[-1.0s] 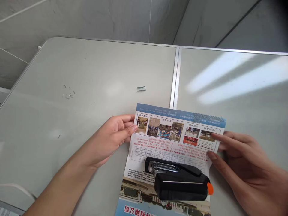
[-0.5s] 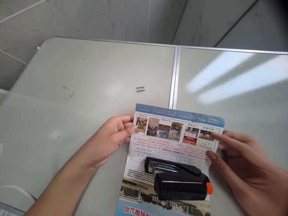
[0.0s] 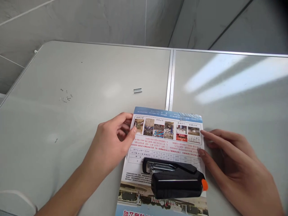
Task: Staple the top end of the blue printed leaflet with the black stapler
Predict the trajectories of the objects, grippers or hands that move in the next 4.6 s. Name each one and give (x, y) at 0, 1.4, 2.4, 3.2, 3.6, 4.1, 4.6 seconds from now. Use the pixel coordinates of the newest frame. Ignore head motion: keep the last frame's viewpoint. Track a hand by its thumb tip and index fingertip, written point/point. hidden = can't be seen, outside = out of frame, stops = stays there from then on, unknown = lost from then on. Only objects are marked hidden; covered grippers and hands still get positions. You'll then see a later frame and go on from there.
black stapler with orange button: (175, 179) (175, 180) (174, 180) (172, 179) (171, 175) (208, 178) (193, 176)
left hand: (137, 128)/(138, 118) (143, 163)/(147, 170) (144, 162)/(147, 172) (138, 163)/(149, 169) (135, 163)/(147, 165) (162, 159)/(163, 128) (155, 135)/(168, 139)
right hand: (204, 149)/(201, 133) (213, 178)/(226, 204) (210, 174)/(231, 211) (209, 178)/(234, 213) (176, 187)/(171, 159) (214, 184)/(220, 178) (201, 196)/(191, 198)

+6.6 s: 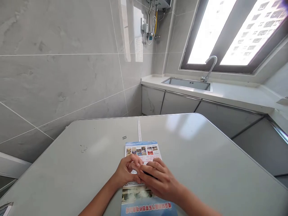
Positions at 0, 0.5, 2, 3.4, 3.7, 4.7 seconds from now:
black stapler with orange button: (151, 176) (152, 175) (152, 175) (155, 169) (155, 169) (155, 182)
short strip of silver staples: (149, 153) (161, 148) (163, 138) stops
left hand: (142, 185)/(135, 168) (130, 153)/(129, 154) (121, 147)/(124, 146) (143, 169)/(145, 166) (143, 170)/(145, 168) (146, 178)/(147, 177)
right hand: (146, 179)/(138, 173) (163, 152)/(160, 145) (164, 159)/(161, 158) (154, 172)/(152, 167) (154, 172)/(151, 166) (154, 187)/(150, 181)

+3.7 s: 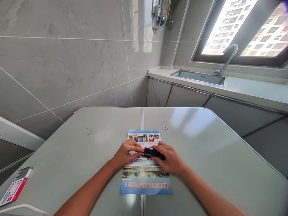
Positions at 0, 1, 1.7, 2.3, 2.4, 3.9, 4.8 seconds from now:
blue printed leaflet: (145, 158) (145, 158) (145, 158) (141, 169) (141, 170) (137, 184) (137, 184)
black stapler with orange button: (154, 154) (154, 164) (173, 136) (167, 143) (166, 143) (161, 148) (156, 145)
left hand: (143, 153)/(145, 152) (145, 161)/(146, 160) (141, 149)/(137, 134) (142, 161)/(150, 149) (144, 164)/(154, 152) (147, 175)/(157, 160) (148, 181)/(155, 151)
right hand: (153, 157)/(151, 152) (152, 168)/(148, 163) (172, 138)/(170, 133) (165, 145)/(161, 140) (164, 146)/(161, 140) (161, 148)/(155, 142) (157, 145)/(151, 139)

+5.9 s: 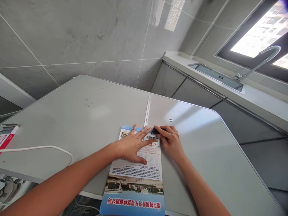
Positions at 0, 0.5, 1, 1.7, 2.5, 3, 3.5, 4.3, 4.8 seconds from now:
blue printed leaflet: (137, 167) (137, 167) (137, 167) (136, 160) (158, 160) (162, 158) (162, 158) (142, 164) (129, 167)
black stapler with orange button: (160, 132) (159, 132) (159, 132) (163, 128) (157, 148) (164, 149) (164, 149) (144, 157) (130, 164)
left hand: (146, 165)/(158, 140) (146, 165)/(159, 140) (144, 165)/(157, 140) (142, 135)/(146, 130) (125, 117)/(126, 120) (124, 117)/(125, 119) (124, 117)/(125, 119) (124, 117)/(126, 119) (133, 124)/(137, 127)
right hand: (161, 133)/(153, 126) (160, 134)/(152, 127) (163, 134)/(155, 126) (169, 133)/(167, 126) (165, 155)/(163, 151) (185, 129)/(185, 133) (190, 128)/(192, 133) (155, 170)/(140, 154) (139, 174)/(126, 163)

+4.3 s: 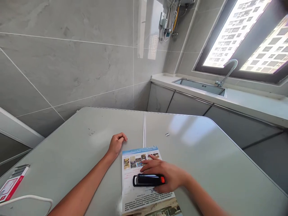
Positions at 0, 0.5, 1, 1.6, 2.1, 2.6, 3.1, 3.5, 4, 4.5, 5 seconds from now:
blue printed leaflet: (146, 188) (134, 194) (125, 199) (124, 196) (124, 194) (118, 180) stops
black stapler with orange button: (149, 180) (135, 191) (123, 198) (122, 194) (123, 185) (118, 167) (119, 166) stops
short strip of silver staples: (167, 134) (167, 134) (167, 134) (167, 134) (167, 134) (167, 134) (167, 134) (167, 133) (140, 132) (125, 131) (125, 131)
left hand: (124, 140)/(125, 141) (132, 146)/(136, 147) (137, 152)/(144, 148) (135, 151)/(141, 147) (129, 149)/(136, 149) (115, 141)/(120, 140) (116, 142)/(118, 142) stops
right hand: (158, 192)/(141, 176) (144, 199)/(130, 188) (132, 201)/(119, 194) (132, 200)/(119, 190) (132, 193)/(121, 180) (121, 174)/(121, 168) (121, 173)/(121, 159) (170, 139)/(164, 134) (141, 135)/(138, 130) (136, 130)/(137, 132) (181, 136)/(185, 142)

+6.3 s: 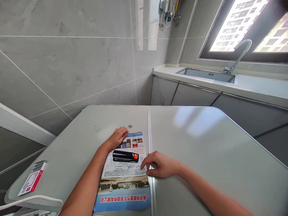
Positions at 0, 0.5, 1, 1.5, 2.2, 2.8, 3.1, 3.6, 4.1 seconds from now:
blue printed leaflet: (126, 167) (131, 169) (149, 174) (148, 174) (154, 170) stops
black stapler with orange button: (126, 157) (126, 157) (126, 157) (126, 157) (126, 157) (154, 161) (155, 156) stops
left hand: (128, 134)/(128, 136) (132, 135)/(133, 137) (143, 140)/(147, 138) (143, 147)/(147, 142) stops
right hand: (150, 173)/(141, 172) (160, 186)/(148, 181) (182, 186)/(170, 187) (175, 169)/(164, 165) (174, 159)/(170, 161) (160, 170)/(156, 163) (158, 161)/(153, 154) (165, 157)/(157, 152) (165, 157)/(158, 153)

